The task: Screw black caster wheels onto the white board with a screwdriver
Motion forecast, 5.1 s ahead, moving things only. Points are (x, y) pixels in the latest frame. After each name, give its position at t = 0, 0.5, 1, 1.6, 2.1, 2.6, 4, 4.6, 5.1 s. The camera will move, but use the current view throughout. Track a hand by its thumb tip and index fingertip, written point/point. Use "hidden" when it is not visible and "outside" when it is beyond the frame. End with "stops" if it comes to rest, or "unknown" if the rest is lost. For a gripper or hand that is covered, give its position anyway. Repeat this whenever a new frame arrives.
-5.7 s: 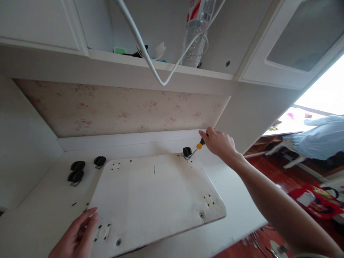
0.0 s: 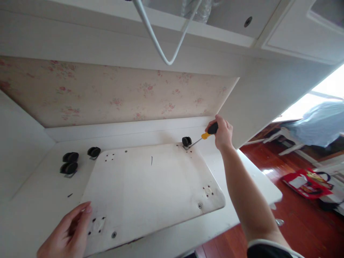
right hand: (217, 116)/(212, 124) (209, 123)/(214, 128) (208, 120)/(216, 128) (211, 125)/(217, 129) (211, 127)/(214, 127) (209, 129)/(210, 127) (208, 123)/(208, 124) (203, 122)/(206, 124) (205, 122)/(204, 124)

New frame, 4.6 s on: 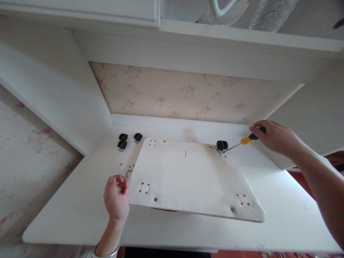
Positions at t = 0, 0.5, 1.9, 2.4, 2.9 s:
left hand: (116, 177)/(121, 183) (127, 174)/(127, 180) (129, 174)/(129, 178) stops
right hand: (251, 127)/(253, 130) (254, 127)/(251, 130) (253, 131)/(249, 125) (251, 133)/(246, 124) (252, 131)/(254, 117)

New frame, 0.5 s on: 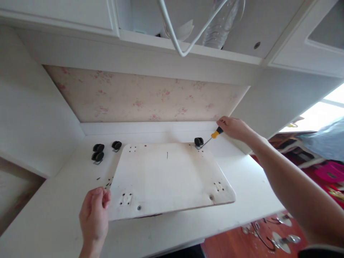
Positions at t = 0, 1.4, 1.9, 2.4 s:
right hand: (218, 124)/(217, 126) (219, 127)/(216, 122) (217, 129)/(212, 122) (217, 127)/(217, 116)

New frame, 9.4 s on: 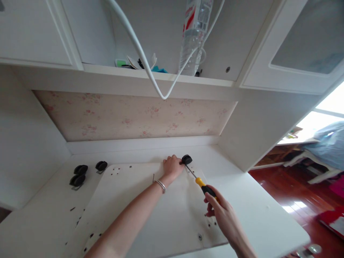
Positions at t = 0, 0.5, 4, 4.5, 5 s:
yellow and black screwdriver: (200, 183) (215, 196) hidden (252, 211) (209, 205)
black caster wheel: (187, 160) (189, 160) (94, 177) stops
white board with screw holes: (159, 209) (159, 209) (182, 198) (198, 193) (198, 195)
left hand: (183, 163)/(182, 164) (186, 164)/(185, 163) (118, 188)/(122, 181) (140, 161)/(146, 164) (108, 189)/(114, 189)
right hand: (206, 191)/(205, 186) (226, 208)/(223, 202) unknown

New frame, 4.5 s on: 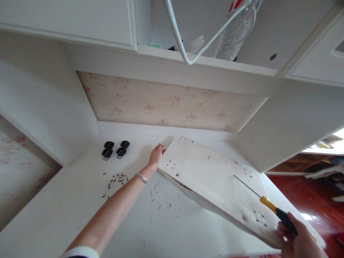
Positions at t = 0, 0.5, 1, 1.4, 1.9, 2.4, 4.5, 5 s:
yellow and black screwdriver: (268, 204) (225, 190) (186, 178) (189, 174) (198, 161) (199, 161) hidden (198, 158)
white board with screw holes: (214, 180) (214, 181) (214, 181) (212, 178) (221, 170) (222, 170) (205, 165) (165, 153)
left hand: (161, 144)/(165, 147) (136, 161)/(140, 162) (113, 195)/(114, 195) (115, 200)/(114, 199) (107, 205)/(106, 204) (108, 203)/(108, 204) (145, 145)/(151, 148) (100, 147)/(108, 148)

